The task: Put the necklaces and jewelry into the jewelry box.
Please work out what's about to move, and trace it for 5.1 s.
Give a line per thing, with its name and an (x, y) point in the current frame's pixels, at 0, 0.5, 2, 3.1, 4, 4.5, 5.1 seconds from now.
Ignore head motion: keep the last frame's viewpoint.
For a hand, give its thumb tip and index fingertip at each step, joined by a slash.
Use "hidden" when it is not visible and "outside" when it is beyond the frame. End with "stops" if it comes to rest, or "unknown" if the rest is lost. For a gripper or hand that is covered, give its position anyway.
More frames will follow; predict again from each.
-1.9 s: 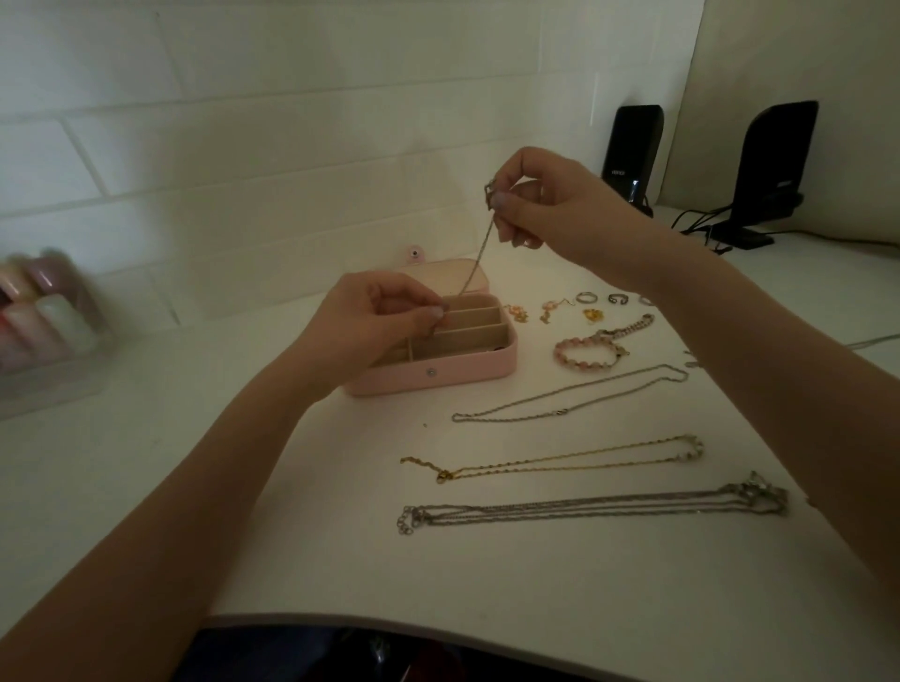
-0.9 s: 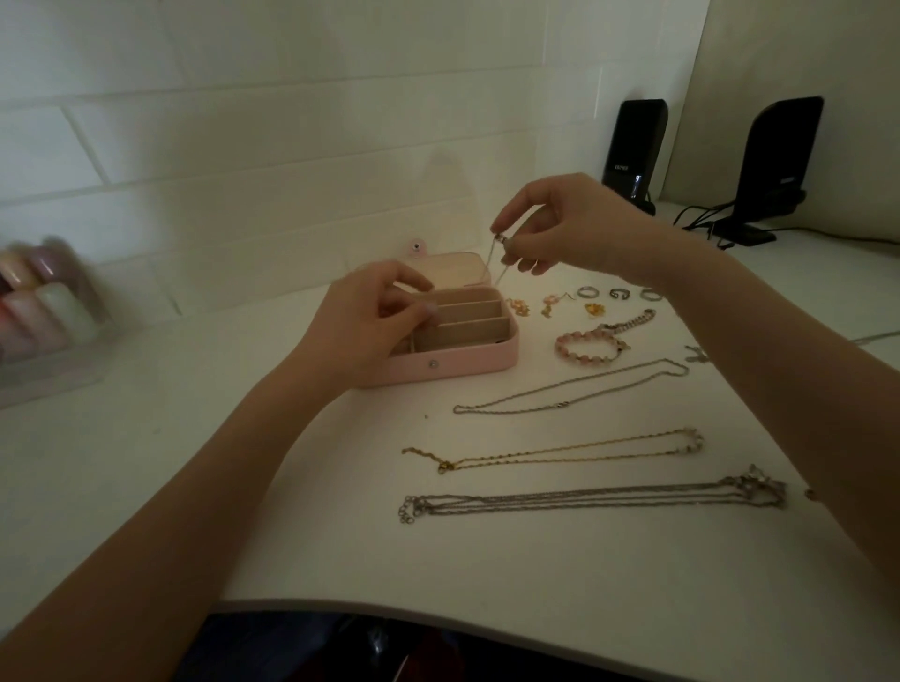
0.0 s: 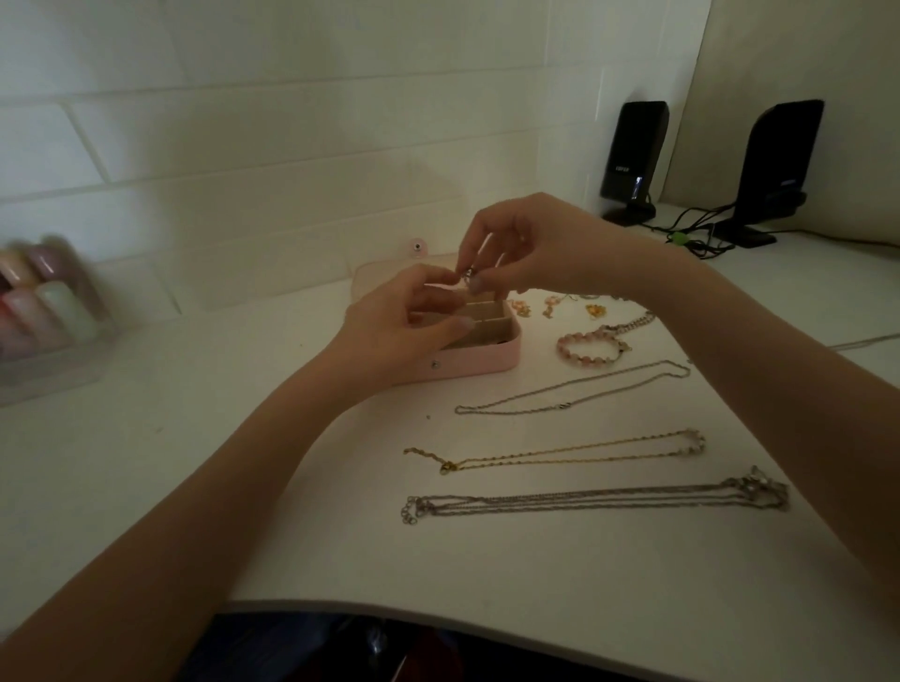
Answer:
silver pendant necklace: (470, 285) (481, 324) hidden hidden hidden hidden hidden
short silver chain: (572, 392) (572, 392) (562, 324) (502, 241) (482, 321) hidden hidden
left hand: (478, 318)/(469, 281) (449, 337)/(459, 330) (565, 339)/(578, 339) (440, 298)/(445, 286) (447, 337)/(458, 330) (437, 342)/(463, 338) (473, 344)/(488, 343)
right hand: (472, 290)/(462, 272) (491, 322)/(488, 316) (606, 232)/(599, 228) (574, 156)/(557, 167) (510, 289)/(508, 299) (664, 451)/(674, 424) (679, 461)/(687, 439)

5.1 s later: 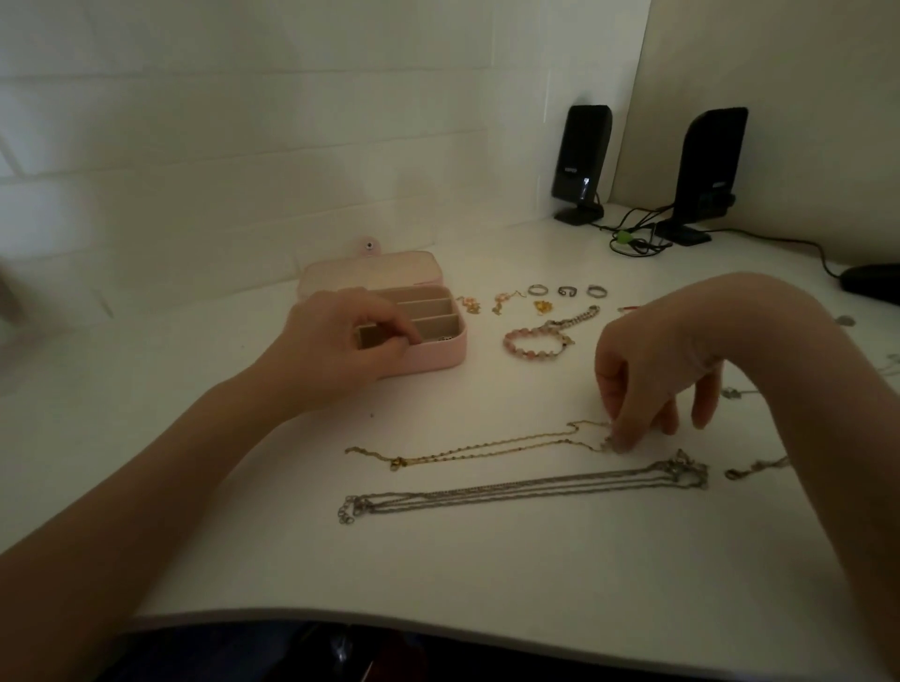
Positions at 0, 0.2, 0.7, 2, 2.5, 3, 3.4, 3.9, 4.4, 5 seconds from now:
gold necklace with white beads: (492, 447) (480, 449) (477, 282) (409, 270) (420, 341) hidden hidden hidden hidden hidden
long multi-strand silver necklace: (525, 489) (525, 489) (525, 489) (525, 489) (525, 489) (525, 489) (609, 482) (562, 451) (494, 255) (427, 241)
left hand: (414, 340)/(430, 339) (412, 338)/(428, 326) (460, 328)/(492, 328) (392, 294)/(384, 287) (380, 338)/(380, 334) (441, 339)/(428, 344) (553, 472)/(552, 470) (631, 385)/(606, 343) (436, 301)/(439, 332) (386, 307)/(391, 313)
right hand: (612, 448)/(621, 427) (585, 417)/(595, 416) (537, 202)/(523, 212) (425, 252)/(418, 235) (441, 333)/(434, 321) (517, 372)/(515, 357) (664, 470)/(665, 453) (626, 288)/(603, 283) (564, 160)/(542, 156) (416, 174)/(401, 179)

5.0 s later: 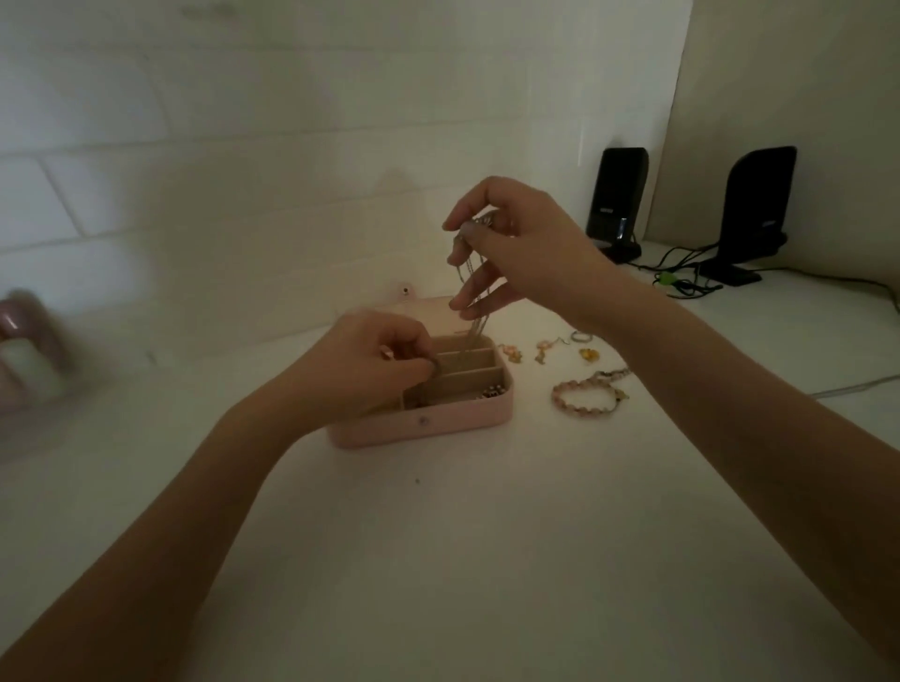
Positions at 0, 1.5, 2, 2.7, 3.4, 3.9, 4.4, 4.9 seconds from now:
long multi-strand silver necklace: (475, 295) (485, 384) hidden hidden hidden hidden hidden hidden
dark silver chain necklace: (848, 389) (848, 389) (848, 389) (800, 395) (662, 321) (456, 311) (439, 314) (478, 325)
left hand: (431, 362)/(438, 370) (449, 383)/(454, 390) (802, 427)/(772, 373) (810, 381)/(766, 318) (634, 281)/(641, 314) (414, 283)/(426, 297) (443, 337)/(449, 332) (456, 320)/(475, 334)
right hand: (466, 229)/(449, 233) (485, 359)/(493, 357) outside/(881, 316) (779, 348)/(756, 319) (693, 375)/(658, 351) (486, 309)/(465, 317) (450, 300)/(438, 297) (475, 307)/(463, 273)

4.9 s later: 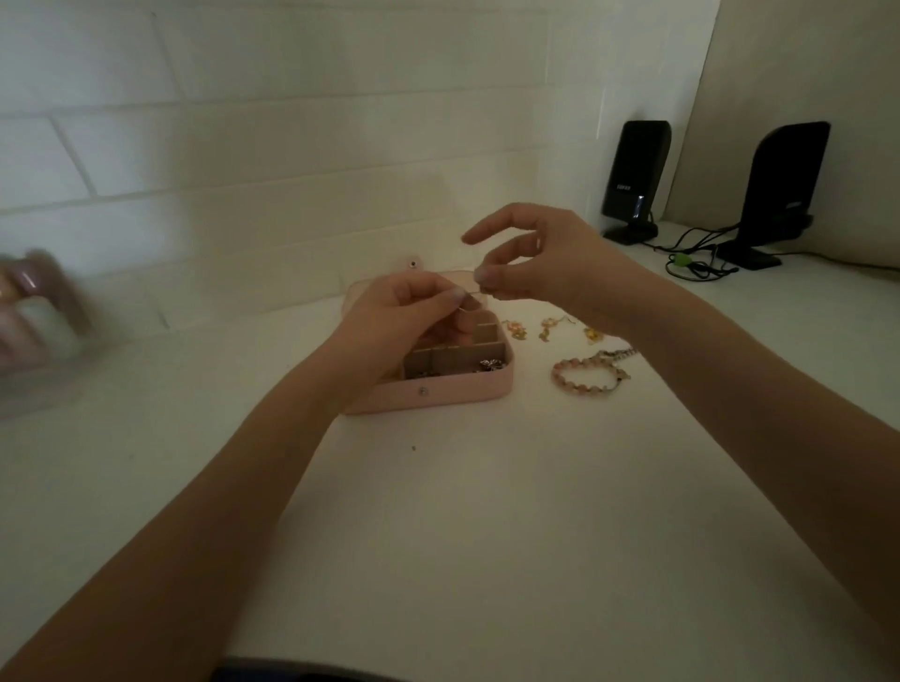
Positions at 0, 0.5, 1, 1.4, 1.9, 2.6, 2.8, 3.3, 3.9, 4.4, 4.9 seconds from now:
dark silver chain necklace: (478, 298) (465, 317) (474, 310) (460, 360) hidden hidden hidden hidden hidden hidden hidden
fine silver necklace with pendant: hidden hidden hidden hidden hidden outside (833, 450) (590, 475) (512, 459) (459, 467) (449, 472)
rose gold necklace with clasp: hidden hidden hidden hidden hidden outside (869, 520) (579, 559) (541, 550) stops
left hand: (458, 293)/(476, 308) (496, 335)/(488, 287) (449, 341)/(456, 332) (432, 347)/(442, 357) (473, 347)/(498, 358) outside/(891, 430) (789, 501)/(790, 425) (530, 574)/(547, 441) (433, 445)/(444, 442) (429, 448)/(423, 424) (379, 350)/(359, 359)
right hand: (477, 280)/(467, 246) (465, 302)/(462, 282) (488, 287)/(485, 271) (476, 351)/(463, 333) (562, 303)/(558, 302) outside (846, 437)/(865, 385) (586, 486)/(598, 408) (545, 378)/(533, 346) (445, 419)/(434, 390) (409, 409)/(403, 394)

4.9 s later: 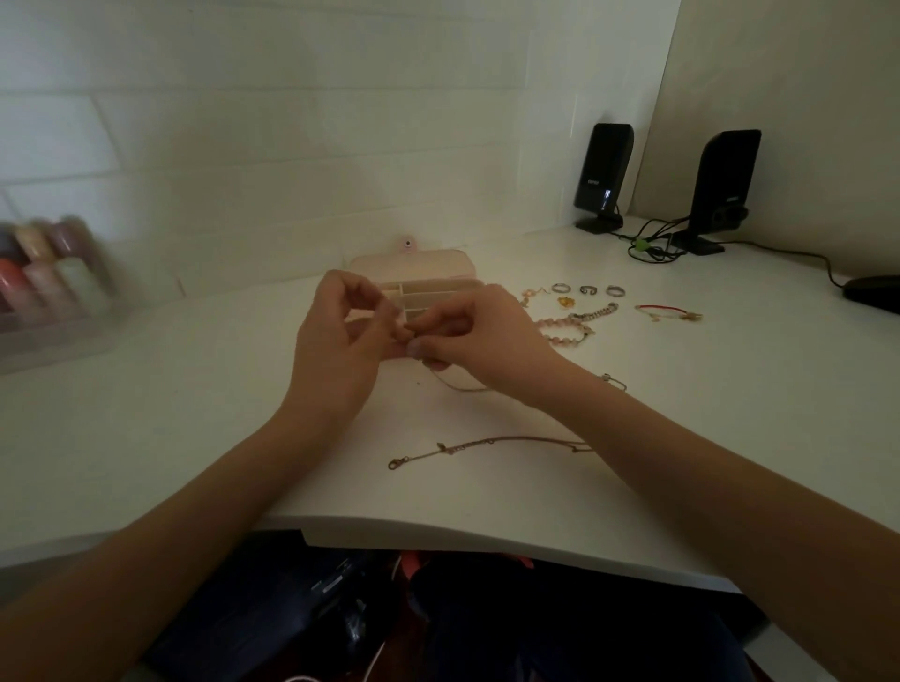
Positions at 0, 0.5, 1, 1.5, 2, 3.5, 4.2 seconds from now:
fine silver necklace with pendant: (453, 385) (448, 263) (492, 270) (469, 288) (464, 278) hidden hidden
rose gold necklace with clasp: (513, 437) (513, 437) (513, 437) (513, 437) (513, 437) (535, 439) (543, 441)
left hand: (394, 295)/(380, 300) (407, 288)/(428, 305) (432, 260)/(445, 273) (436, 311)/(441, 306) (429, 261)/(447, 264) (443, 317)/(452, 326) (498, 322)/(514, 314)
right hand: (416, 347)/(411, 335) (482, 193)/(475, 197) (530, 208)/(523, 210) (495, 233)/(490, 236) (482, 237)/(478, 238) (588, 396)/(591, 387) (582, 358)/(588, 357)

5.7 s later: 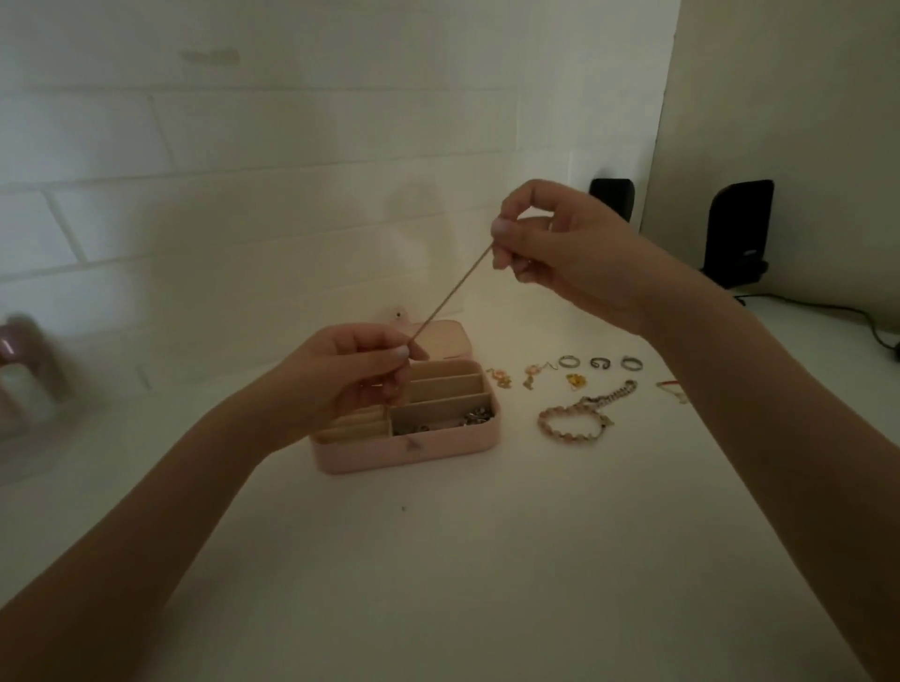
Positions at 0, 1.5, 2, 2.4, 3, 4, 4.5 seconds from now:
pink jewelry box: (408, 415) (408, 415) (408, 415) (408, 415) (420, 421) (446, 507) (451, 507)
rose gold necklace with clasp: (453, 293) (411, 361) (472, 347) (456, 396) hidden hidden hidden
pink beaded bracelet: (572, 423) (572, 423) (572, 423) (572, 423) (572, 423) (559, 438) (541, 423)
left hand: (406, 357)/(425, 364) (457, 381)/(458, 341) (429, 359)/(448, 363) (419, 407)/(428, 416) (442, 415)/(439, 411) (457, 474)/(478, 470) (460, 463)/(472, 462)
right hand: (490, 232)/(500, 230) (412, 323)/(418, 320) (485, 284)/(493, 281) (455, 357)/(460, 350) (498, 388)/(489, 384) (529, 412)/(534, 408) (515, 394)/(522, 386)

